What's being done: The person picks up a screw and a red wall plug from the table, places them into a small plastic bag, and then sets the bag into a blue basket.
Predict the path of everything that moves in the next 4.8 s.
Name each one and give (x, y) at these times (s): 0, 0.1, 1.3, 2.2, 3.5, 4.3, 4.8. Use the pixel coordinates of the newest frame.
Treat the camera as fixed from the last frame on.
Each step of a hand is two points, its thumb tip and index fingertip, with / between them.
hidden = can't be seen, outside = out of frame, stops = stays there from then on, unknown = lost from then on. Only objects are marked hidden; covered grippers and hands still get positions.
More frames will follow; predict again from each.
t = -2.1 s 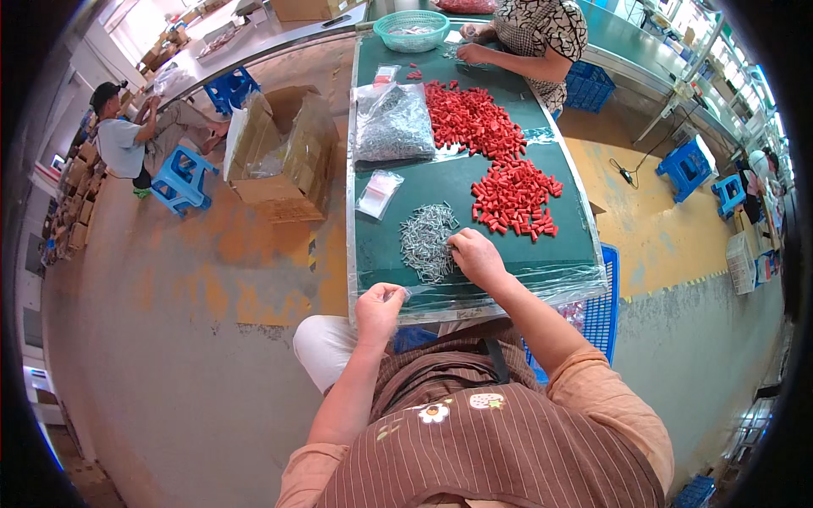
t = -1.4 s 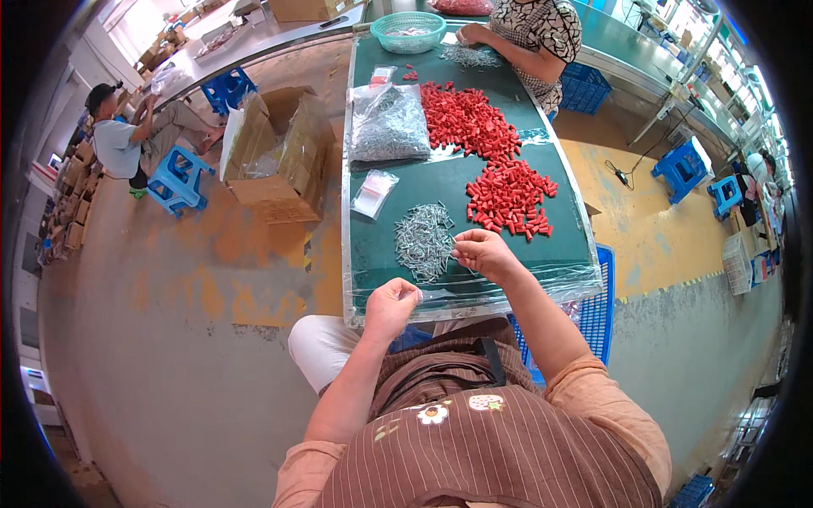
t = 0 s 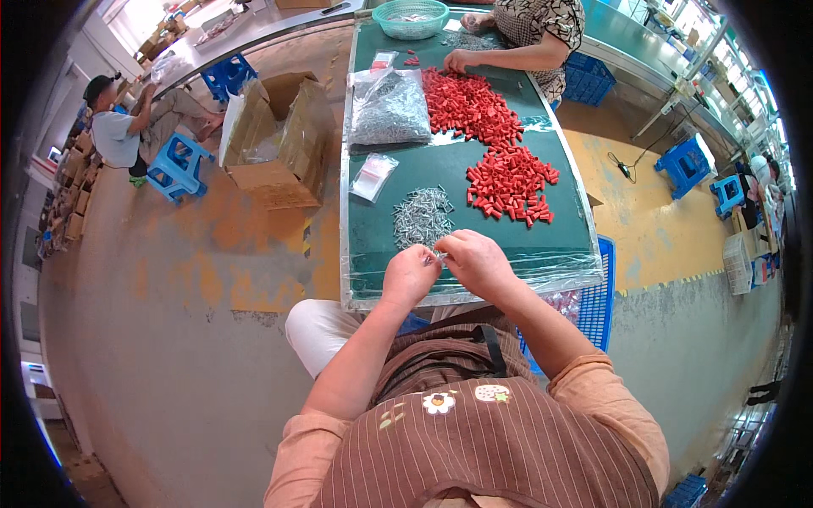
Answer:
silver screw: hidden (455, 237) (433, 249) hidden hidden hidden hidden
left hand: (436, 262)/(429, 263) (433, 262)/(426, 264) (436, 256)/(426, 259) (420, 251)/(418, 255) (421, 258)/(418, 262) (434, 258)/(428, 260) (439, 257)/(432, 257)
right hand: (451, 255)/(446, 251) (467, 242)/(464, 237) (454, 257)/(447, 252) (490, 212)/(486, 207) (490, 221)/(485, 214) (461, 255)/(447, 241) (461, 260)/(450, 252)

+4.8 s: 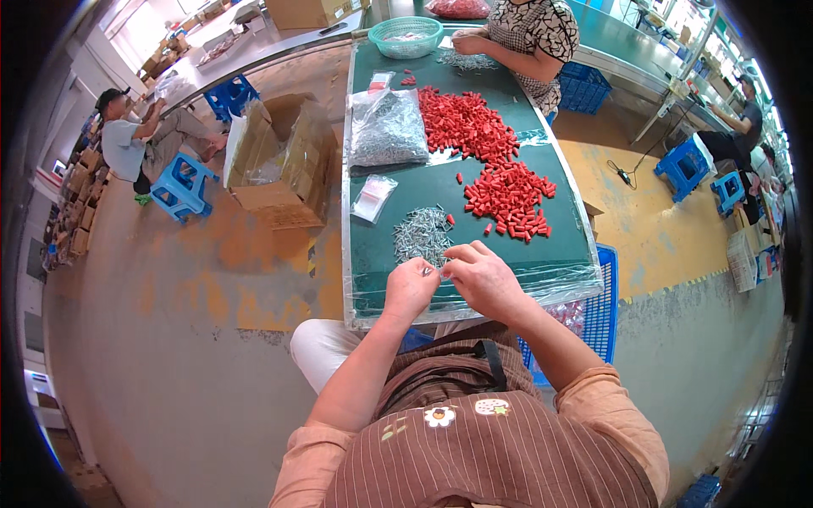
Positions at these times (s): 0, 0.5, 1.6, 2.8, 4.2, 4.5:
small clear plastic bag: (436, 273) (451, 277) (453, 274) (439, 282) (441, 275) (455, 287)
red wall plug: hidden (452, 285) (455, 276) hidden (463, 259) (463, 259)
left hand: (440, 274)/(433, 275) (446, 277)/(445, 276) (450, 273)/(451, 272) (455, 286)/(446, 259) (444, 281)/(445, 279) (456, 287)/(452, 288)
right hand: (461, 277)/(450, 270) (466, 279)/(467, 272) (463, 270)/(463, 258) (453, 285)/(456, 279) (474, 264)/(479, 260) (464, 284)/(469, 282)

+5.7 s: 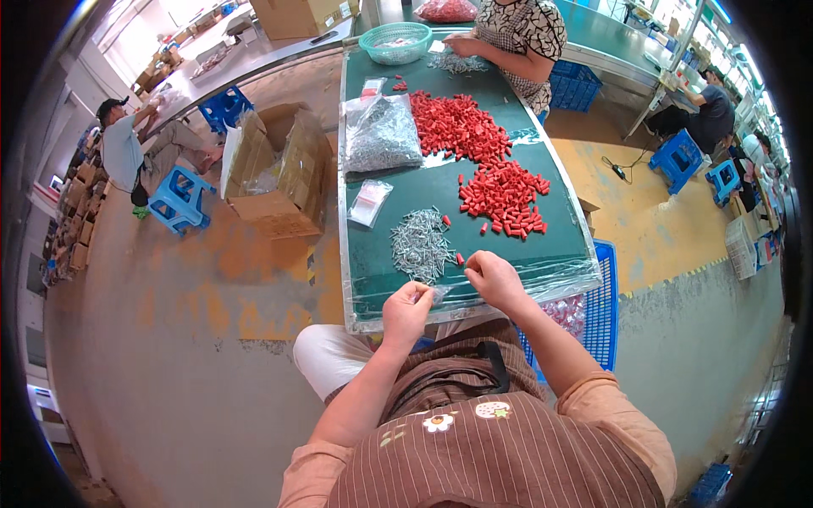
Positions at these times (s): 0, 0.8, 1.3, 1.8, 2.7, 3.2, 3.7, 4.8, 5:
small clear plastic bag: (436, 295) (421, 285) (416, 285) (418, 285) (436, 270) (400, 281) (397, 267) (395, 278) (399, 273)
red wall plug: (460, 258) hidden hidden hidden (438, 257) hidden hidden hidden hidden
left hand: (432, 294)/(432, 297) (413, 288)/(410, 291) (410, 289)/(409, 291) (410, 286)/(408, 289) (429, 274)/(427, 276) (400, 271)/(394, 272) (386, 268)/(383, 272) (393, 274)/(392, 276) (396, 271)/(397, 275)
right hand: (466, 273)/(471, 270) (456, 258)/(456, 257) (465, 255)/(466, 254) (459, 257)/(460, 257) (448, 269)/(444, 263) (448, 270)/(450, 265) (452, 261)/(456, 261) (447, 218)/(445, 219) (446, 223)/(445, 222)

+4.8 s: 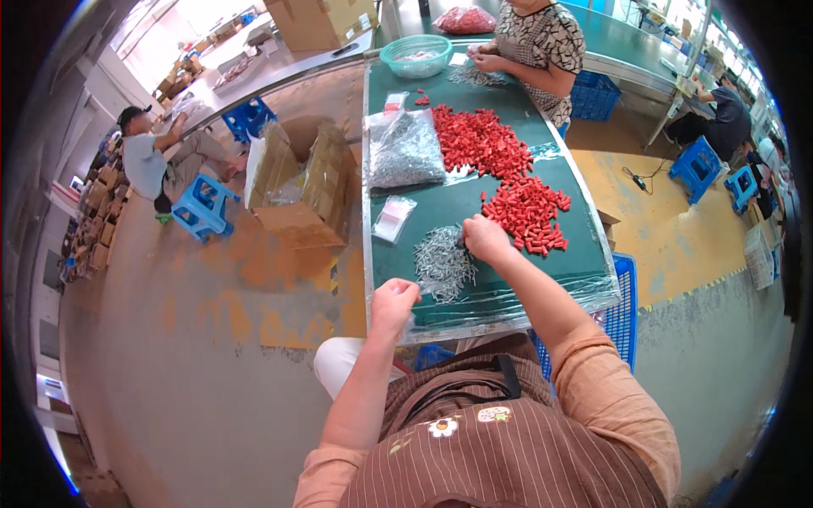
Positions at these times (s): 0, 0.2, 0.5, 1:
small clear plastic bag: (419, 293) (423, 288) (440, 282) (449, 282)
red wall plug: (468, 233) (468, 232) (439, 276) (453, 281)
left hand: (417, 289)/(417, 291) (421, 286)/(421, 290) (437, 282)/(435, 285) (442, 281)/(441, 285)
right hand: (472, 233)/(470, 234) (470, 239)/(470, 238) (449, 282)/(447, 276) (465, 281)/(464, 271)

